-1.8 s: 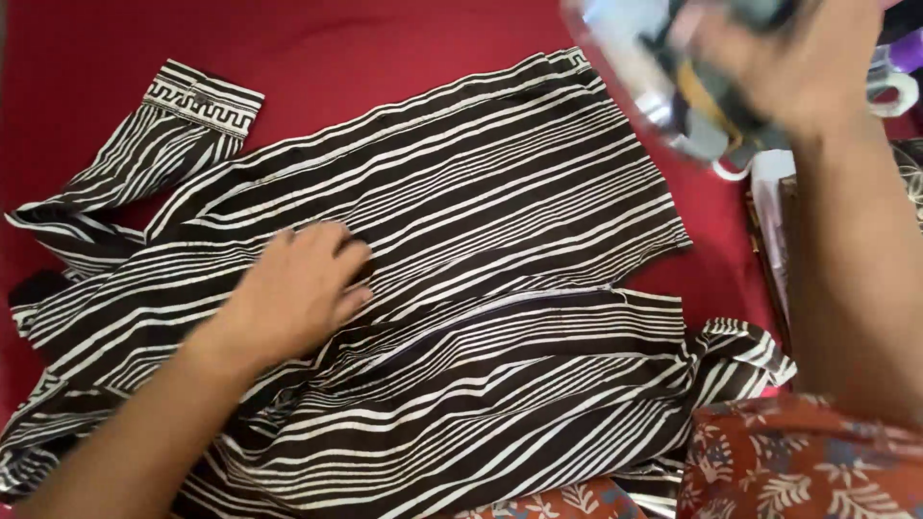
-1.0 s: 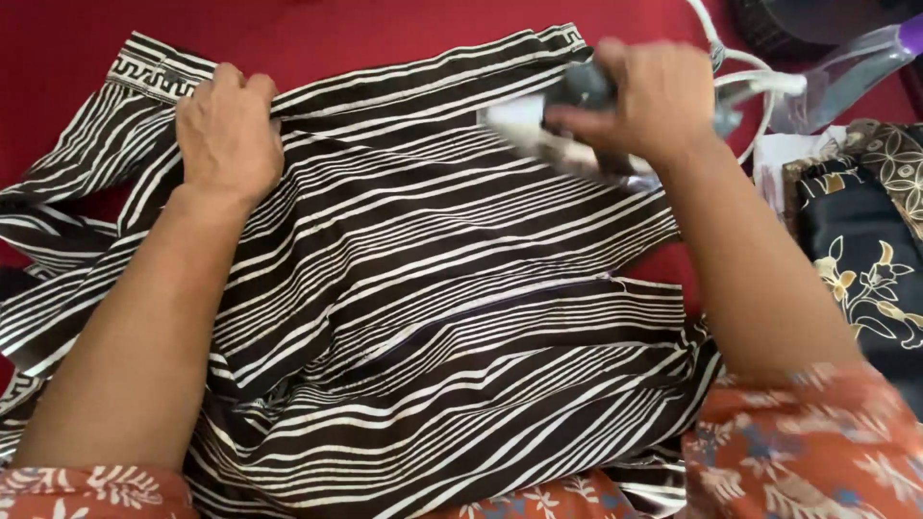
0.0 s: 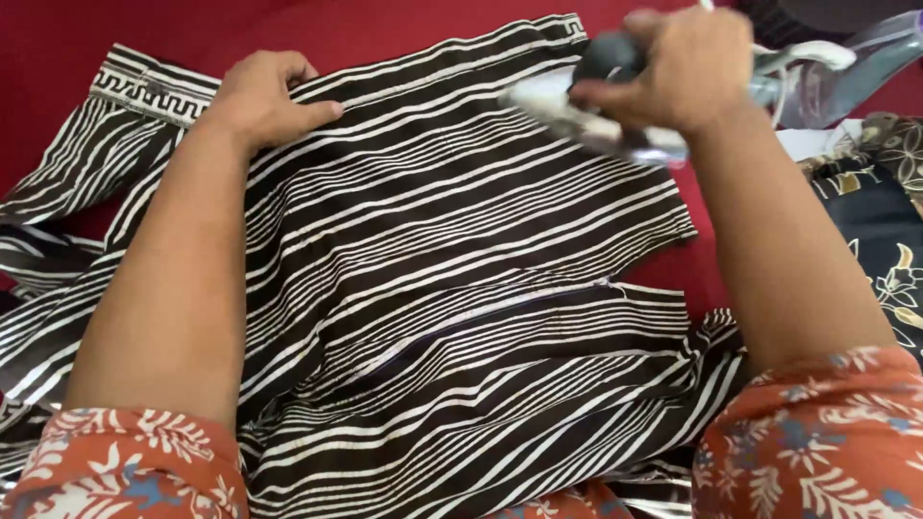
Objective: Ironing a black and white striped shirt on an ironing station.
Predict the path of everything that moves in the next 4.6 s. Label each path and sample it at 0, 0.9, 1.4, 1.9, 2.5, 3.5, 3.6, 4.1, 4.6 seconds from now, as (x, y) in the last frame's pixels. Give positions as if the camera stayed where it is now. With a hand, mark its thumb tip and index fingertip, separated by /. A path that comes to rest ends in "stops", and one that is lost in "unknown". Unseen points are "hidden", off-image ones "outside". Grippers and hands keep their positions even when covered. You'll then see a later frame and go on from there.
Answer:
black and white striped shirt: (389, 281) (393, 285) (392, 292) (390, 287) (362, 302) (326, 309) (329, 311) (341, 315) (341, 315)
grey corded clothes iron: (627, 104) (625, 81) (566, 80) (506, 79) (437, 102) (513, 125) (539, 127) (541, 264) (498, 283)
left hand: (337, 109)/(313, 89) (322, 96)/(317, 93) (323, 94)/(316, 93) (323, 93)/(314, 95) (240, 171)/(224, 150) (323, 396)/(331, 388) (316, 409)/(329, 403) (337, 362)/(323, 347) (308, 350)/(268, 289)
right hand: (588, 89)/(637, 53) (595, 45)/(645, 14) unknown

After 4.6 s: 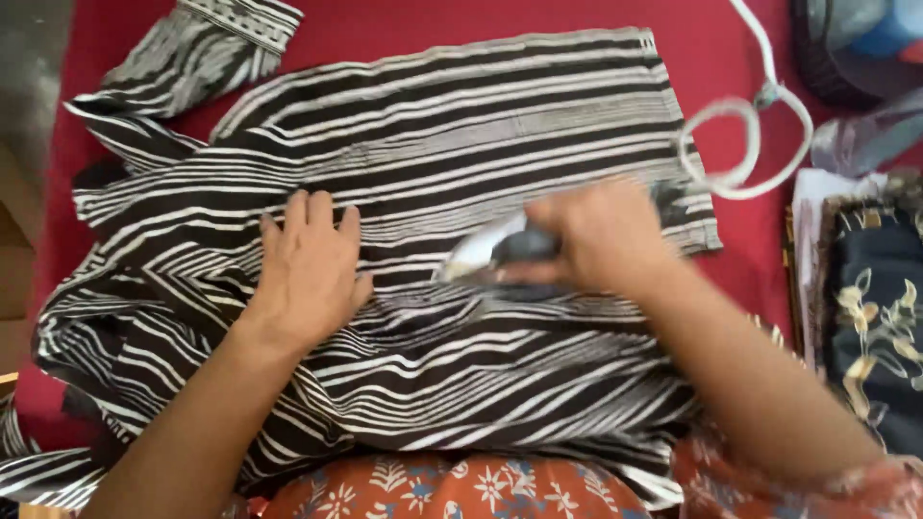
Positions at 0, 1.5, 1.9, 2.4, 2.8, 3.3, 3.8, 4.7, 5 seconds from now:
black and white striped shirt: (397, 259) (397, 259) (397, 259) (397, 259) (397, 259) (397, 259) (388, 266) (387, 269) (390, 278)
grey corded clothes iron: (555, 248) (640, 239) (594, 246) (537, 260) (502, 259) (483, 267) (476, 249) (491, 233) (465, 218)
left hand: (369, 278)/(350, 215) (451, 356)/(426, 262) (379, 320)/(375, 271) (380, 332)/(374, 271) (383, 335)/(371, 269) (160, 247)/(114, 185) (202, 244)/(152, 224) (113, 220)/(114, 165) (201, 104)/(212, 74)
right hand: (505, 270)/(542, 217) (608, 271)/(635, 231) (560, 279)/(587, 237) (502, 294)/(521, 245) (465, 298)/(491, 251) (440, 305)/(466, 258) (431, 290)/(465, 248) (442, 266)/(486, 225) (414, 261)/(456, 221)

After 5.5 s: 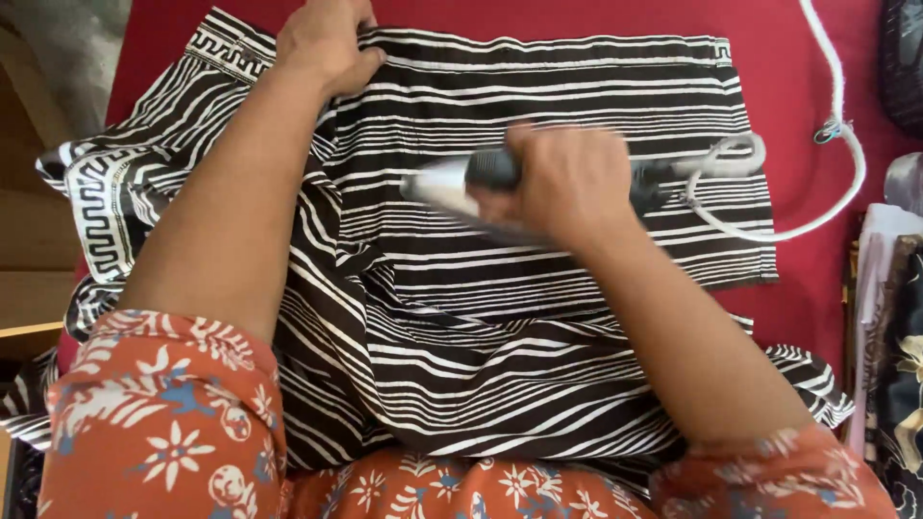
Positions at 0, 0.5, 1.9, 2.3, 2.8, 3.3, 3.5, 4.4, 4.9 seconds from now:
grey corded clothes iron: (522, 185) (506, 181) (758, 104) (740, 84) (678, 71) (611, 67) (586, 59) (484, 57) (525, 231)
left hand: (380, 60)/(367, 29) (375, 46)/(351, 35) (318, 73)/(313, 37) (335, 50)/(319, 38) (328, 53)/(318, 32) (326, 52)/(318, 37) (326, 52)/(315, 35) (322, 53)/(308, 44) (320, 54)/(307, 43)
right hand: (467, 201)/(520, 170) (457, 201)/(504, 165) (729, 62)/(794, 52) (711, 65)/(765, 34) (639, 60)/(680, 27) (574, 63)/(613, 23) (548, 62)/(588, 22) (443, 64)/(479, 18) (481, 270)/(526, 222)

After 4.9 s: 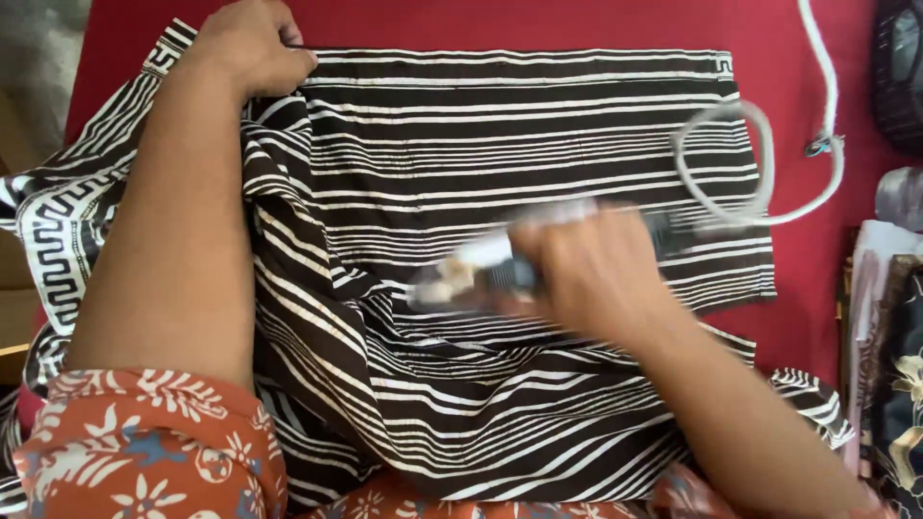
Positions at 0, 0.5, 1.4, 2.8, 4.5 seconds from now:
black and white striped shirt: (418, 281) (413, 277) (416, 271) (417, 283) (544, 264)
grey corded clothes iron: (534, 262) (640, 122) (672, 245) (725, 5) outside
left hand: (306, 65)/(291, 52) (302, 65)/(285, 45) (301, 64)/(284, 48) (318, 78)/(311, 64) outside
right hand: (488, 304)/(534, 252) (587, 111)/(648, 89) (611, 252)/(669, 230) (553, 28)/outside (860, 133)/(920, 82)

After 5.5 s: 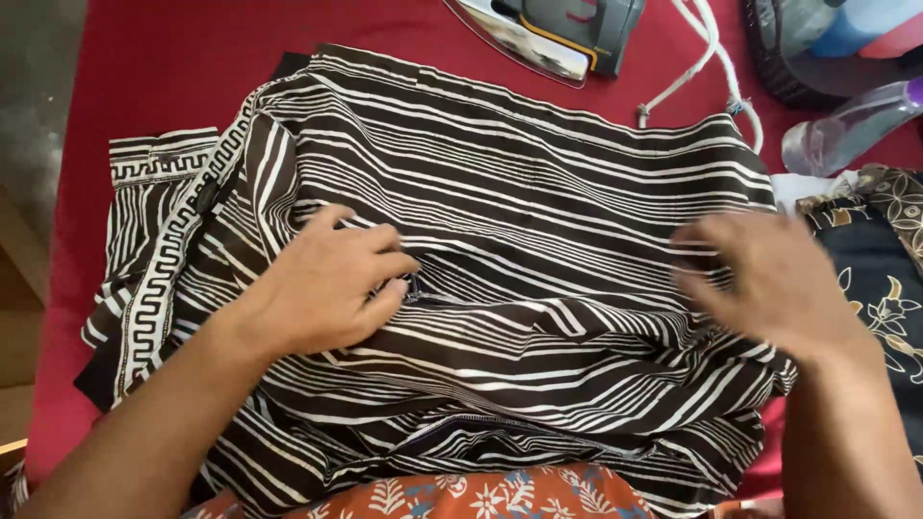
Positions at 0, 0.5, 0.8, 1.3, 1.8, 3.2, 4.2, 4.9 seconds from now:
grey corded clothes iron: (555, 29) (555, 29) (520, 3) (536, 12) (514, 168) (354, 124) (335, 152) (437, 140)
left hand: (399, 299)/(401, 280) (221, 148)/(198, 128) (235, 186)/(226, 176) (245, 219)/(240, 183) (227, 181)/(234, 140) (248, 96)/(247, 114) (238, 90)/(242, 67) (277, 72)/(268, 60)
right hand: (687, 286)/(683, 256) (615, 88)/(636, 62) outside (536, 2)/outside (494, 188)/(548, 165) (313, 142)/(351, 98) (286, 178)/(312, 133) (440, 152)/(480, 117)

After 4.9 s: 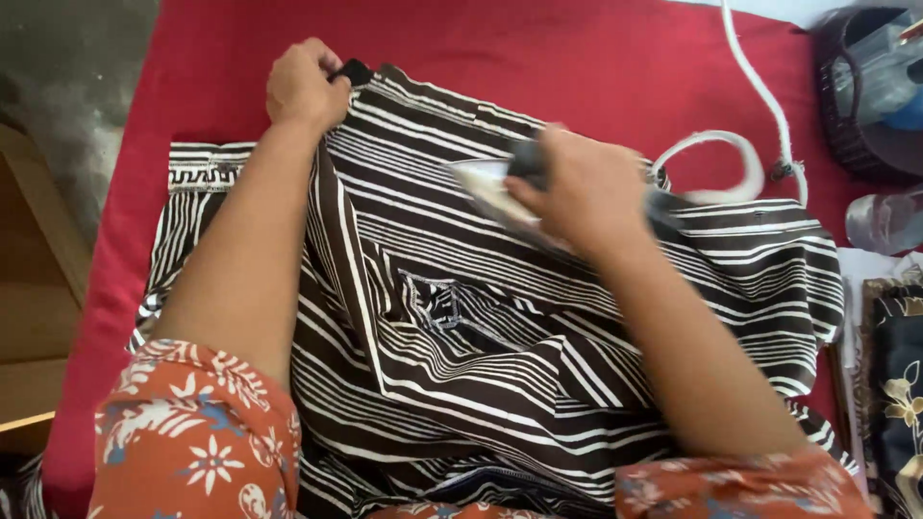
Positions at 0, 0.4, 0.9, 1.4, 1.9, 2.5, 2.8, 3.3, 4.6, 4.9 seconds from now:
black and white striped shirt: (476, 296) (473, 296) (479, 300) (482, 298) (479, 299) (458, 310) (445, 306) (450, 303) (472, 303) (468, 306)
grey corded clothes iron: (562, 199) (609, 181) (518, 130) (479, 103) (450, 126) (449, 182) (489, 264) (406, 194) (483, 153) (453, 118)
left hand: (343, 84)/(336, 72) (345, 77)/(335, 71) (342, 76)/(333, 72) (336, 89)/(331, 74) (309, 100)/(308, 80) (335, 381)/(355, 384) (328, 432)/(347, 408) (373, 476)/(378, 416) (315, 102)/(302, 103) (307, 109)/(305, 109)
right hand: (507, 185)/(552, 154) (560, 144)/(614, 132) (462, 101)/(510, 72) (420, 80)/(457, 46) (385, 120)/(428, 80) (392, 174)/(432, 133) (428, 269)/(470, 230) (329, 210)/(364, 166) (418, 128)/(465, 100) (391, 97)/(436, 69)

